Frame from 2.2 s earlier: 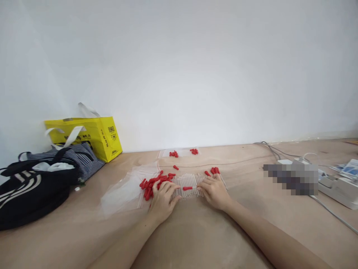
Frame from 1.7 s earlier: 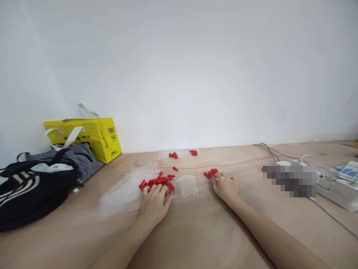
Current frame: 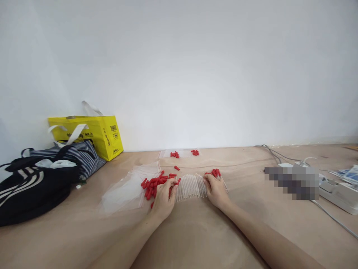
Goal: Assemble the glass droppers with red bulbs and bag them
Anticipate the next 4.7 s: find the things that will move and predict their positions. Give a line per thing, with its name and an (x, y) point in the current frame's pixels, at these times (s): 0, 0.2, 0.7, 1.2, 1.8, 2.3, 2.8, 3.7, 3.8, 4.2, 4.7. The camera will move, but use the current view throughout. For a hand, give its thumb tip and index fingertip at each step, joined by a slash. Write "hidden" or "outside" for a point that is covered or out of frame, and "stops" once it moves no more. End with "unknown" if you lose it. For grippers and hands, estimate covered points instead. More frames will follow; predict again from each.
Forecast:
red rubber bulb: (177, 183) (181, 184) (180, 187) (180, 188) (180, 192) (185, 198) (182, 195) hidden hidden hidden hidden
clear glass dropper tube: (204, 179) (196, 182) (191, 187) (190, 189) (188, 192) (190, 197) (191, 193) hidden hidden hidden hidden
left hand: (175, 186)/(177, 185) (178, 189)/(180, 183) (180, 191)/(184, 187) (180, 190)/(183, 190) (179, 192)/(183, 194) (185, 198)/(187, 200) (185, 194)/(184, 195) (168, 197)/(166, 194) (167, 197)/(164, 195) (171, 197)/(169, 192) (171, 194)/(172, 190)
right hand: (206, 180)/(203, 182) (200, 185)/(197, 186) (197, 189)/(193, 191) (196, 191)/(192, 193) (197, 193)/(191, 195) (196, 199)/(192, 201) (195, 194)/(193, 193) (218, 179)/(217, 182) (218, 180)/(218, 182) (206, 183)/(210, 186) (206, 181)/(208, 189)

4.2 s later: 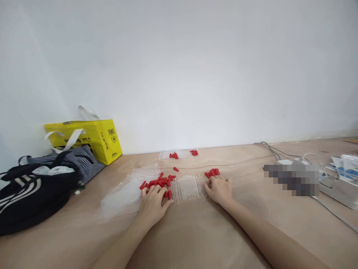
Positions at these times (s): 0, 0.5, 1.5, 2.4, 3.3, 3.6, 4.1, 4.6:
red rubber bulb: (169, 195) (169, 193) (178, 192) (183, 202) (190, 180) hidden hidden hidden
clear glass dropper tube: hidden (203, 183) (188, 192) (188, 200) (199, 182) hidden hidden hidden
left hand: (170, 200)/(168, 194) (171, 196)/(171, 192) (178, 193)/(179, 191) (182, 201)/(185, 206) (175, 200)/(177, 189) (168, 197)/(167, 195) (168, 194)/(167, 192) (168, 192)/(168, 191)
right hand: (206, 183)/(210, 186) (205, 181)/(208, 189) (192, 193)/(189, 194) (197, 202)/(191, 204) (205, 184)/(203, 187) (220, 177)/(221, 182) (217, 178)/(218, 181) (208, 182)/(212, 190)

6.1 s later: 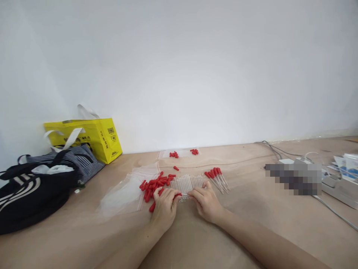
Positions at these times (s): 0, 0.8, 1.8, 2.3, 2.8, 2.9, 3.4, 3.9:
red rubber bulb: (176, 168) (176, 168) (176, 168) (176, 168) (177, 166) (177, 166) (176, 195) (177, 196)
clear glass dropper tube: hidden hidden hidden hidden hidden (204, 179) (188, 194) (185, 196)
left hand: (178, 195)/(181, 198) (184, 197)/(184, 202) (166, 197)/(165, 197) (169, 186)/(168, 187) (177, 166)/(178, 169) (176, 164)/(178, 166) (176, 198)/(179, 196) (178, 197)/(181, 198)
right hand: (194, 196)/(189, 198) (190, 197)/(188, 200) (208, 180)/(210, 181) (206, 181)/(210, 188) (206, 177)/(208, 182) (206, 177)/(208, 181) (194, 194)/(190, 196) (192, 197)/(187, 199)

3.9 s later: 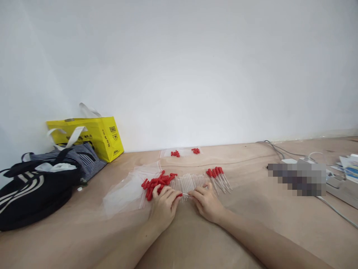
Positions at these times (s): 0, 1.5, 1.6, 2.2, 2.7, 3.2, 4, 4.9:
red rubber bulb: (180, 195) (178, 200) (179, 200) (189, 178) (205, 173) stops
clear glass dropper tube: (187, 195) (189, 198) (189, 198) (198, 181) hidden hidden hidden hidden
clear glass dropper tube: hidden hidden hidden hidden hidden hidden (202, 180) (192, 189)
left hand: (180, 196)/(183, 197) (182, 201)/(183, 200) (181, 201)/(182, 201) (178, 199)/(177, 184) (171, 202)/(167, 198) (165, 196)/(162, 194) (161, 194)/(162, 196) (176, 197)/(182, 193)
right hand: (194, 196)/(189, 198) (195, 197)/(192, 200) (196, 197)/(193, 201) (202, 184)/(201, 186) (210, 181)/(207, 179) (207, 180)/(208, 183) (204, 180)/(207, 185) (196, 190)/(192, 192)

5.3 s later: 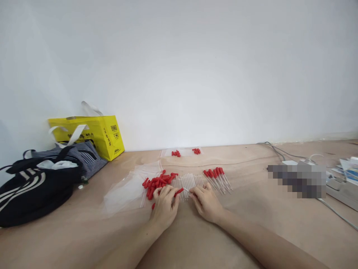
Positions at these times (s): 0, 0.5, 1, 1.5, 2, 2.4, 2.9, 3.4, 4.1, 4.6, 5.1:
red rubber bulb: (180, 191) (179, 195) (181, 201) (183, 196) (202, 174) stops
clear glass dropper tube: (189, 192) (187, 196) (188, 200) (192, 195) (206, 182) hidden hidden hidden hidden hidden hidden
red rubber bulb: hidden hidden hidden hidden hidden (167, 192) (168, 189) (177, 190) (176, 192) (178, 197) (179, 200)
clear glass dropper tube: hidden hidden hidden hidden hidden hidden hidden (190, 184) (187, 192) (187, 197) (188, 199)
left hand: (178, 194)/(182, 192) (181, 195)/(183, 198) (185, 200)/(185, 205) (179, 196)/(182, 197) (164, 194)/(171, 191) (164, 197)/(163, 196) (166, 191)/(165, 192) (175, 193)/(179, 190) (176, 192)/(178, 193) (179, 197)/(181, 200) (183, 201)/(184, 204)
right hand: (193, 194)/(190, 196) (193, 198)/(189, 199) (195, 202)/(189, 206) (198, 193)/(195, 195) (209, 181)/(209, 184) (211, 179)/(212, 183) (211, 179)/(214, 181) (199, 189)/(191, 187) (196, 195)/(187, 194) (199, 198)/(192, 201) (196, 200)/(191, 204)

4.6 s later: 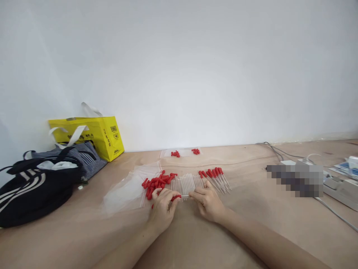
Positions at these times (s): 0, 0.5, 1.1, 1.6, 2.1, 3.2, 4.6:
red rubber bulb: (177, 197) (178, 200) (179, 196) (201, 174) stops
clear glass dropper tube: (186, 197) (187, 199) (186, 196) (206, 184) (205, 184) hidden hidden
clear glass dropper tube: hidden hidden hidden hidden hidden (199, 181) (186, 188)
left hand: (178, 197)/(180, 199) (182, 201)/(183, 204) (180, 196)/(182, 197) (165, 197)/(163, 192) (164, 188)/(162, 185) (177, 192)/(179, 192) (175, 190)/(178, 189)
right hand: (198, 198)/(191, 201) (195, 200)/(190, 204) (194, 197)/(189, 199) (213, 179)/(212, 182) (208, 179)/(210, 182) (202, 182)/(205, 187) (195, 192)/(186, 190)

